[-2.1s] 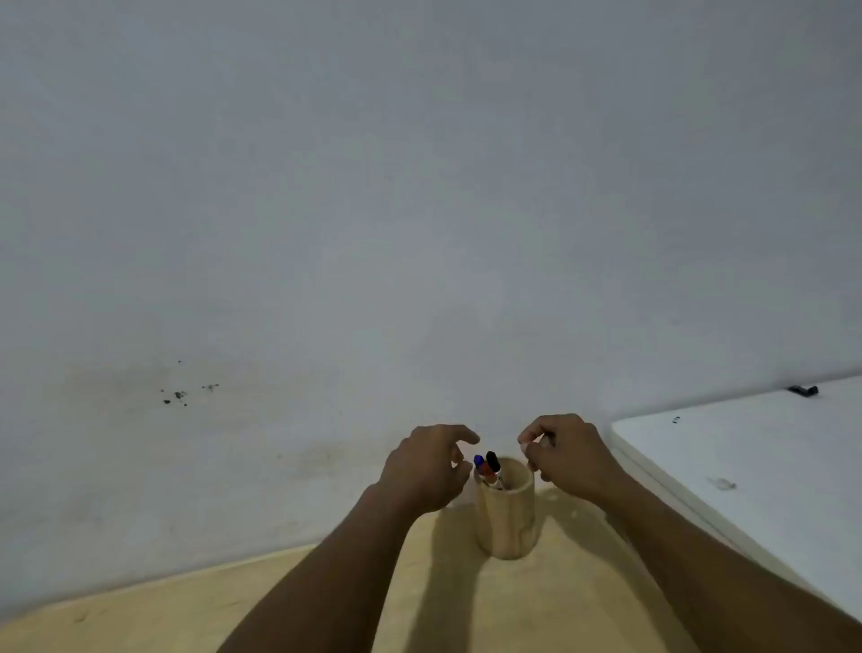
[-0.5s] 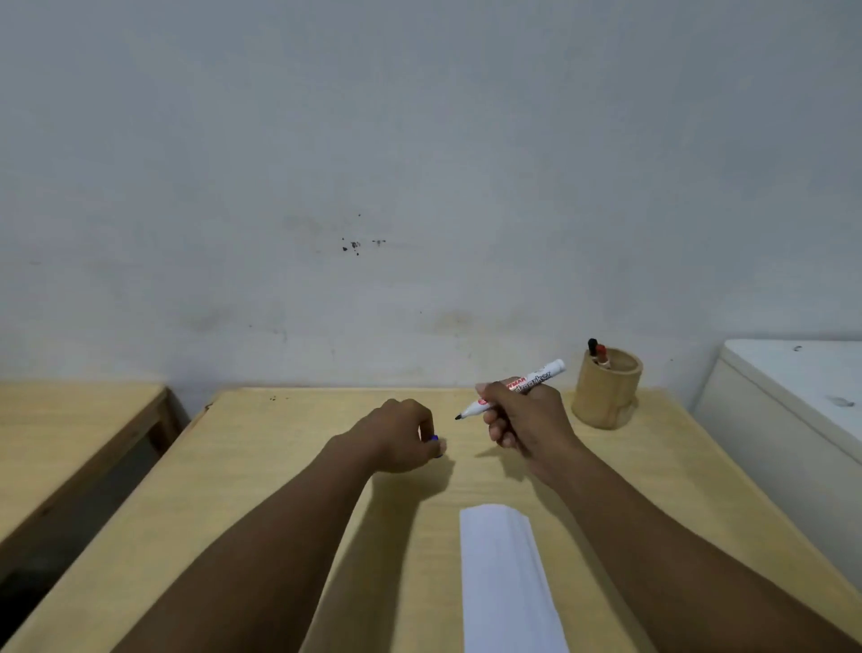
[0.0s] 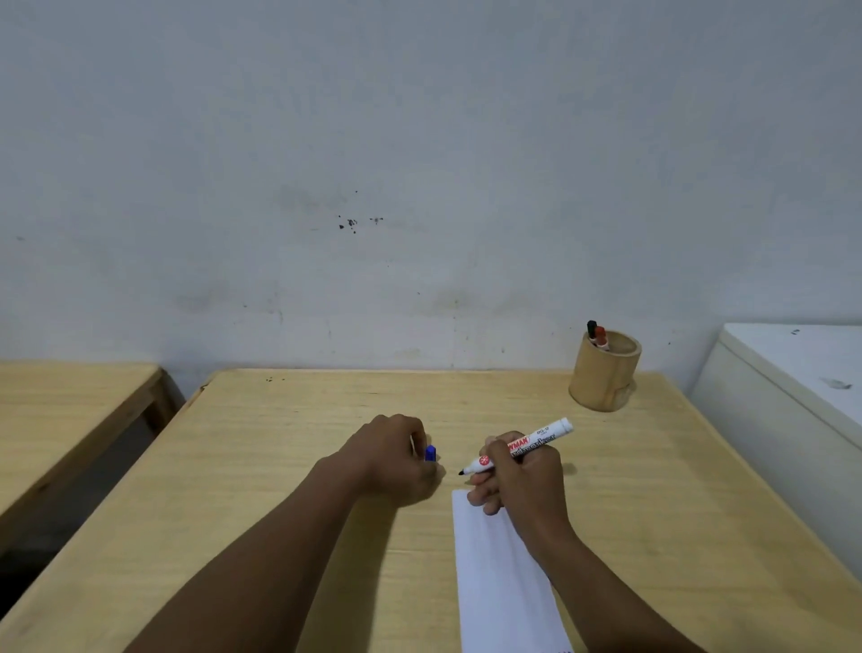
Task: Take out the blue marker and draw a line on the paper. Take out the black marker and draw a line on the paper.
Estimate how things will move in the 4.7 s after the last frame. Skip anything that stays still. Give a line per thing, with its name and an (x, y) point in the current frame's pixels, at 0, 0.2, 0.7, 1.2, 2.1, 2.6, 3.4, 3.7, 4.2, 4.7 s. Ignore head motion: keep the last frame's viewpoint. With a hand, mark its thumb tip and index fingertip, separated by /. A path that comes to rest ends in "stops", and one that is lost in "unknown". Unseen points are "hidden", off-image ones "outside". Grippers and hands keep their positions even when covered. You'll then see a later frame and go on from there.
blue marker with white barrel: (517, 446) (510, 454) (502, 459) (520, 445) (618, 324) (623, 298) (593, 337) stops
black marker with white barrel: (594, 334) (594, 334) (594, 334) (594, 334) (594, 334) (594, 334) hidden hidden (542, 300) (522, 334)
blue marker cap: (430, 454) (430, 456) (433, 454) (430, 456) (558, 321) (582, 283) (591, 330) stops
black marker cap: (591, 327) (591, 327) (591, 327) (591, 327) (591, 327) (591, 327) hidden hidden (524, 281) (425, 325)
left hand: (441, 469)/(423, 457) (466, 508)/(431, 457) (469, 547)/(430, 467) (469, 527)/(432, 464) (555, 314)/(565, 319) (583, 269)/(588, 276) (604, 327)/(600, 301) (592, 328)/(594, 329) (526, 263)/(517, 287) (419, 311)/(421, 343)
right hand: (491, 452)/(484, 468) (468, 461)/(480, 476) (458, 471)/(471, 482) (478, 444)/(483, 464) (598, 303)/(587, 318) (695, 267)/(646, 331) (650, 323)/(649, 357) (639, 332)/(640, 364) (563, 280)/(517, 321) (502, 323)/(498, 329)

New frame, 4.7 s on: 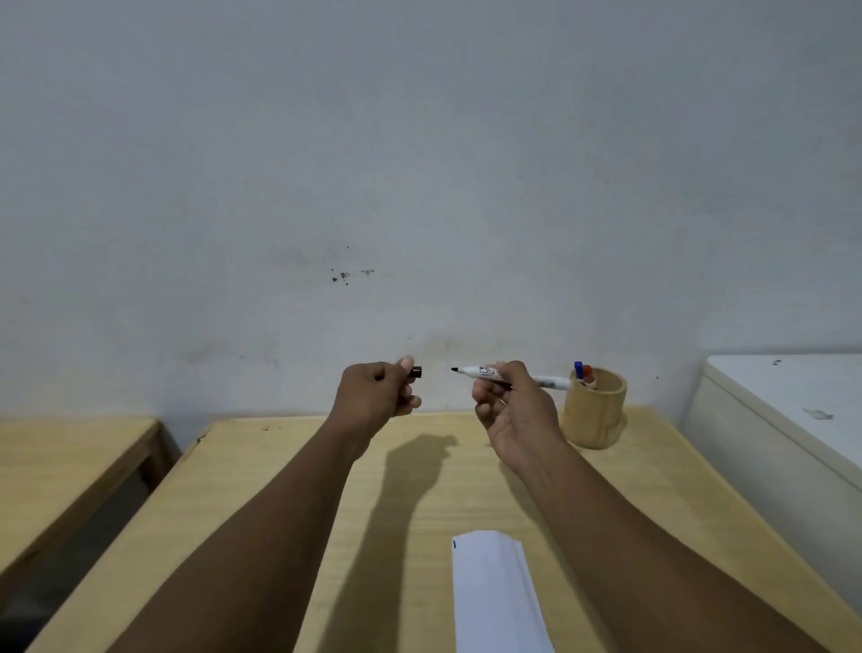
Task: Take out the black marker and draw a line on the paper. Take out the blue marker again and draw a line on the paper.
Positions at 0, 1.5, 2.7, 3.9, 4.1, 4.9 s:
blue marker with white barrel: (580, 374) (580, 374) (580, 374) hidden hidden (507, 402)
black marker with white barrel: (509, 377) (496, 509) (648, 342) (585, 369) (577, 373) (577, 373)
blue marker cap: (578, 369) (578, 369) (578, 369) hidden hidden (457, 393)
black marker cap: (415, 372) (423, 505) (572, 347) (575, 366) stops
left hand: (408, 359)/(411, 389) (442, 549)/(430, 507) (565, 340)/(577, 348) (588, 353)/(594, 345) (574, 368)/(585, 369) (452, 377)/(447, 407)
right hand: (489, 368)/(485, 374) (462, 541)/(469, 541) (619, 332)/(615, 342) (629, 358)/(630, 379) (620, 365)/(622, 384) (493, 390)/(485, 408)

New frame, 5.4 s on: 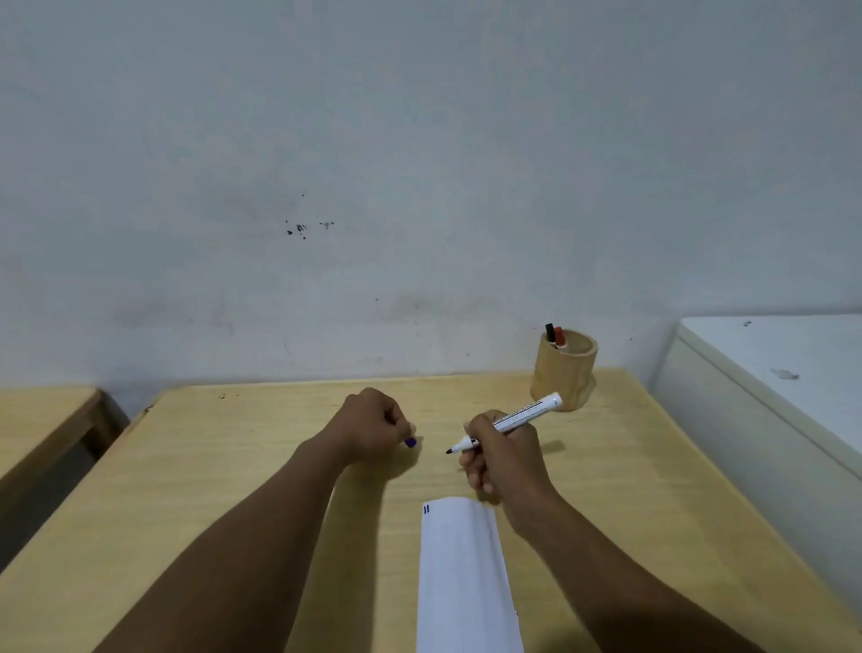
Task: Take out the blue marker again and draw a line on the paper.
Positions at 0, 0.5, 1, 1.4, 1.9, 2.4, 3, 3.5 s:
blue marker with white barrel: (505, 424) (476, 463) (469, 469) (483, 455) (555, 360) (572, 343) (560, 306) (572, 335)
blue marker cap: (409, 442) (409, 455) (410, 460) (410, 458) (450, 360) (515, 344) (539, 288) (570, 321)
left hand: (406, 426)/(403, 440) (417, 438)/(408, 453) (417, 452)/(409, 458) (416, 447)/(409, 456) (437, 357)/(450, 360) (506, 341)/(513, 347) (535, 273)/(533, 288) (577, 306)/(565, 310)
right hand: (470, 431)/(471, 440) (436, 481)/(447, 490) (429, 489)/(444, 496) (439, 469)/(447, 479) (525, 358)/(516, 361) (542, 332)/(541, 342) (607, 304)/(604, 326) (621, 324)/(618, 336)

